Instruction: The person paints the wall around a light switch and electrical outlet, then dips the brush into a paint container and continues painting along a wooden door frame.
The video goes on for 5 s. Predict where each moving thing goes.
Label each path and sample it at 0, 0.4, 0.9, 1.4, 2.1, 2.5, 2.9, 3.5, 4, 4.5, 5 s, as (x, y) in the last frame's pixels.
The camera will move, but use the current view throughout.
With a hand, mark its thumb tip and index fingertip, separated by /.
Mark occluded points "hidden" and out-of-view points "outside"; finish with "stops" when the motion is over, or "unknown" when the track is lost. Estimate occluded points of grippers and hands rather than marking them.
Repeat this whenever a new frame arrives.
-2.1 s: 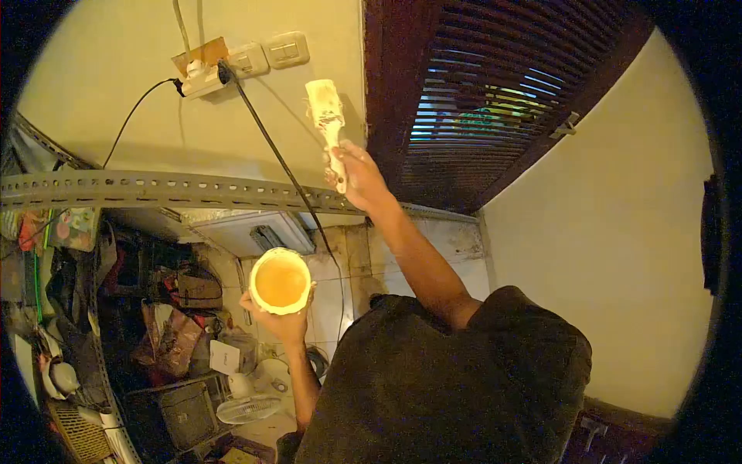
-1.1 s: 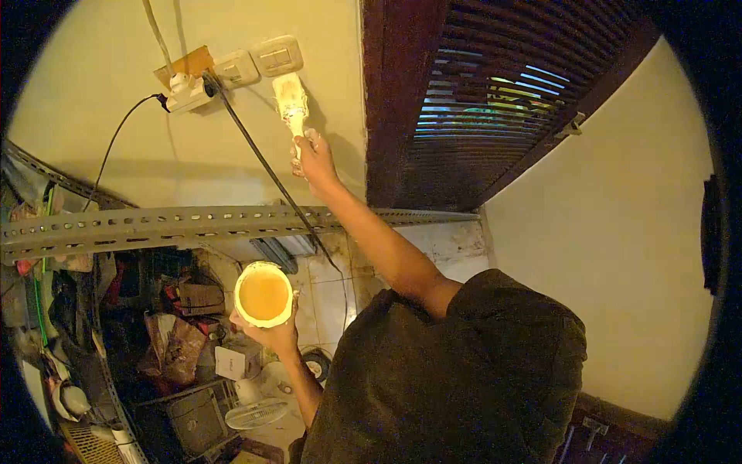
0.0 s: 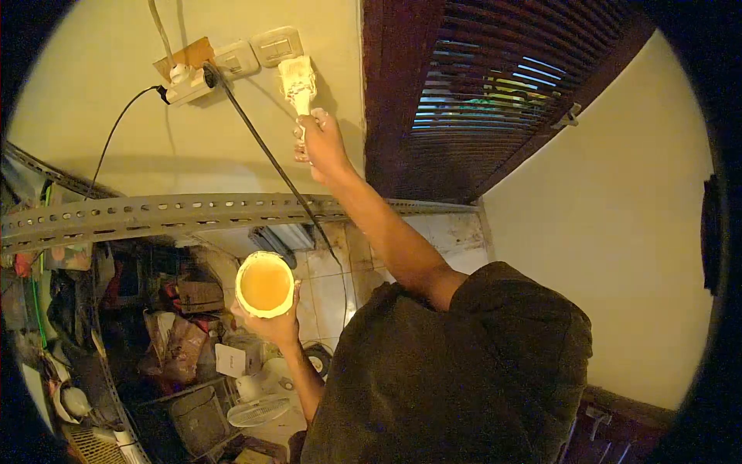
paint-covered flat paintbrush: (300, 94) (313, 132) (309, 92) (314, 112) (314, 88) (315, 91) (323, 139) (302, 74) (300, 111) (283, 99) (283, 114)
small round container of yellow paint: (264, 284) (270, 279) stops
right hand: (297, 118)/(302, 121) (314, 142)/(314, 142) (303, 105)/(304, 109) (314, 126)/(315, 129) (310, 103)/(311, 107) (317, 112)/(318, 115) (327, 145)/(327, 146) (297, 85)/(297, 79) (305, 127)/(308, 129) (288, 118)/(290, 120) (280, 119)/(282, 119)

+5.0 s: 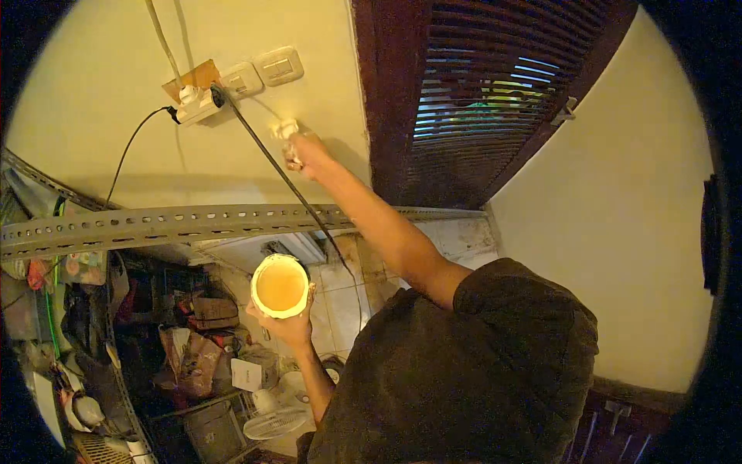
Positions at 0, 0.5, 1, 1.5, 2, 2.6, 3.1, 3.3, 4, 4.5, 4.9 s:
paint-covered flat paintbrush: (286, 132) (269, 118) (293, 160) (263, 141) (253, 132) (268, 138) (283, 153) (258, 122) (270, 132) (300, 146) (268, 109)
right hand: (284, 137)/(285, 137) (274, 137)/(275, 140) (288, 164)/(289, 168) (248, 164)/(250, 159) (245, 166)/(248, 163) (256, 161)/(265, 165) (265, 176)/(271, 175) (243, 144)/(252, 144) (263, 158)/(268, 161) (281, 163)/(283, 163) (257, 130)/(258, 132)

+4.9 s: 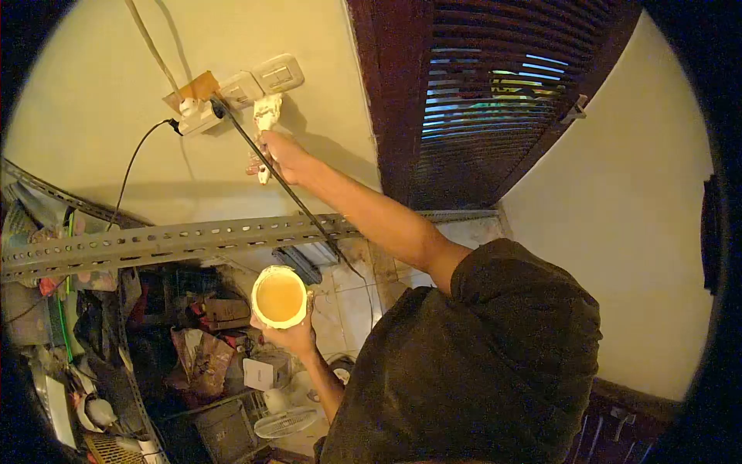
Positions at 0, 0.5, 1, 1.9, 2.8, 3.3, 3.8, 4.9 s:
paint-covered flat paintbrush: (265, 121) (280, 129) (309, 160) (298, 120) (329, 137) (313, 105) (320, 119) (308, 104)
right hand: (255, 142)/(257, 144) (276, 154)/(277, 156) (297, 169)/(297, 173) (295, 143)/(300, 149) (321, 140)/(328, 146) (314, 128)/(321, 131) (312, 143)/(322, 146) (301, 117)/(306, 121)

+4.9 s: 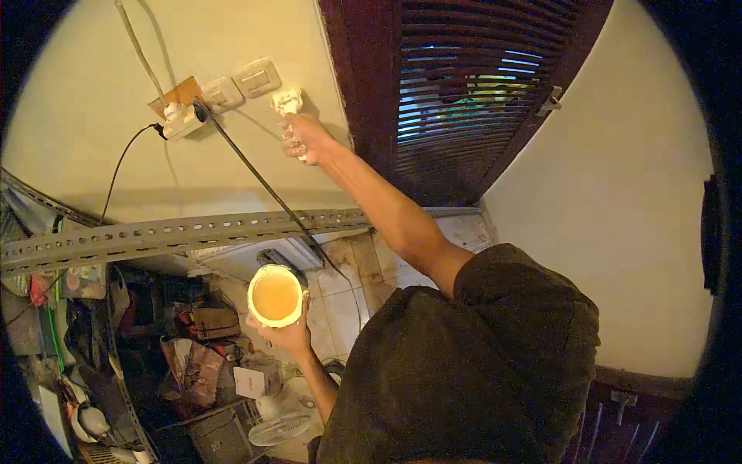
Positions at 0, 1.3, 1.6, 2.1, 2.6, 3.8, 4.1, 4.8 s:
paint-covered flat paintbrush: (288, 107) (280, 49) (296, 78) (322, 162) (308, 244) (300, 366) (305, 351) (326, 246)
small round container of yellow paint: (275, 295) (274, 299) (276, 298) (278, 309) (268, 303) (293, 367) (289, 367) (292, 349)
left hand: (304, 292)/(257, 293) (305, 297)/(258, 294) (307, 296)/(256, 296) (306, 308)/(263, 308) (296, 303)/(255, 295) (320, 368)/(283, 359) (316, 367)/(277, 358) (329, 356)/(279, 338)
right hand: (281, 119)/(286, 123) (275, 67)/(280, 74) (288, 93)/(292, 100) (325, 171)/(327, 175) (335, 240)/(338, 237) (322, 354)/(325, 331) (328, 337)/(339, 314) (367, 243)/(374, 250)

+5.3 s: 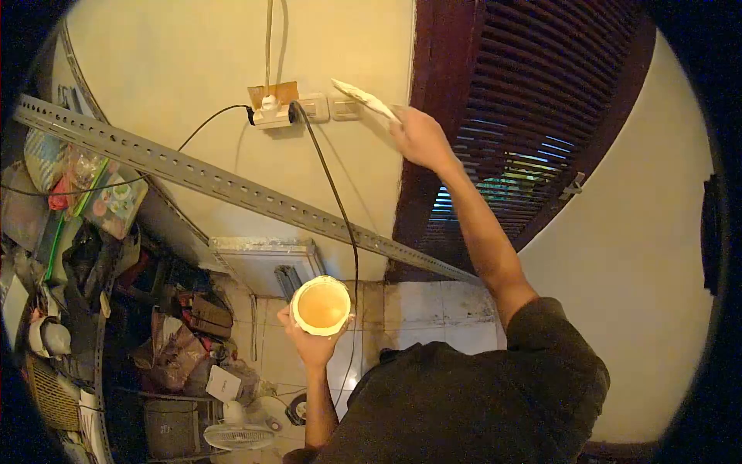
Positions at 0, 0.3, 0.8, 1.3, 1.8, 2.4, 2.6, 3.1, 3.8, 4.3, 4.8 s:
paint-covered flat paintbrush: (373, 103) (320, 85) (292, 86) (291, 82) (290, 78) (291, 83) (290, 79) (287, 67) (284, 78) (271, 43) (301, 75)
small round container of yellow paint: (321, 306) (311, 298) (301, 300) (300, 306) (305, 305) (298, 308) (300, 309) (303, 306) (300, 305) (305, 304) (309, 301)
left hand: (353, 316)/(311, 294) (342, 306)/(301, 286) (329, 305)/(291, 293) (329, 310)/(292, 299) (333, 311)/(295, 296) (327, 314)/(286, 299) (325, 314)/(288, 301) (331, 312)/(293, 297) (329, 312)/(291, 298) (334, 312)/(297, 296) (336, 310)/(298, 295)
right hand: (391, 123)/(392, 116) (342, 97)/(344, 95) (301, 74)/(299, 71) (284, 53)/(291, 52) (299, 105)/(299, 100) (303, 68)/(297, 61) (288, 68)/(286, 67) (292, 99)/(296, 96) (297, 68)/(300, 59) (291, 57)/(291, 53) (326, 85)/(330, 93)

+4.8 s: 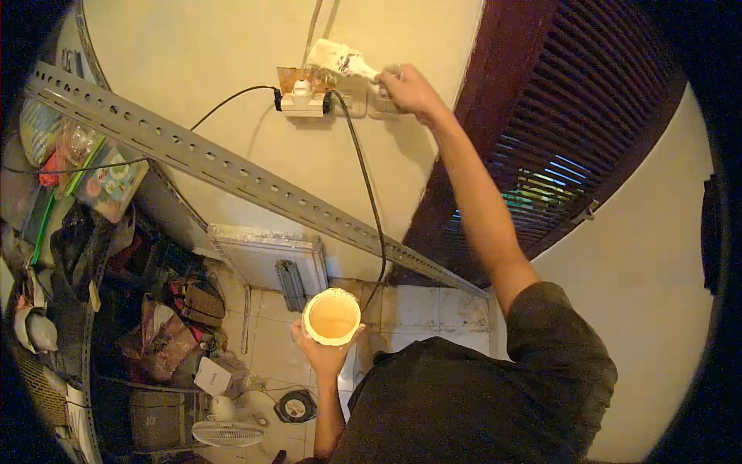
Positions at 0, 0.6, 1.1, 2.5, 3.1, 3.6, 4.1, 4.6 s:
paint-covered flat paintbrush: (349, 63) (324, 61) (393, 85) (332, 26) hidden hidden (342, 24) (357, 62)
small round container of yellow paint: (332, 317) (344, 311) (346, 306) (345, 320) (346, 323) stops
left hand: (361, 328)/(319, 309) (373, 321)/(331, 300) (373, 318)/(334, 298) (374, 332)/(332, 310) (374, 336)/(337, 314) stops
right hand: (377, 80)/(378, 89) (339, 78)/(350, 77) (404, 105)/(410, 106) (336, 67)/(336, 61) (320, 76)/(320, 72) (307, 75)/(307, 74) (344, 60)/(346, 58) (361, 60)/(371, 47)

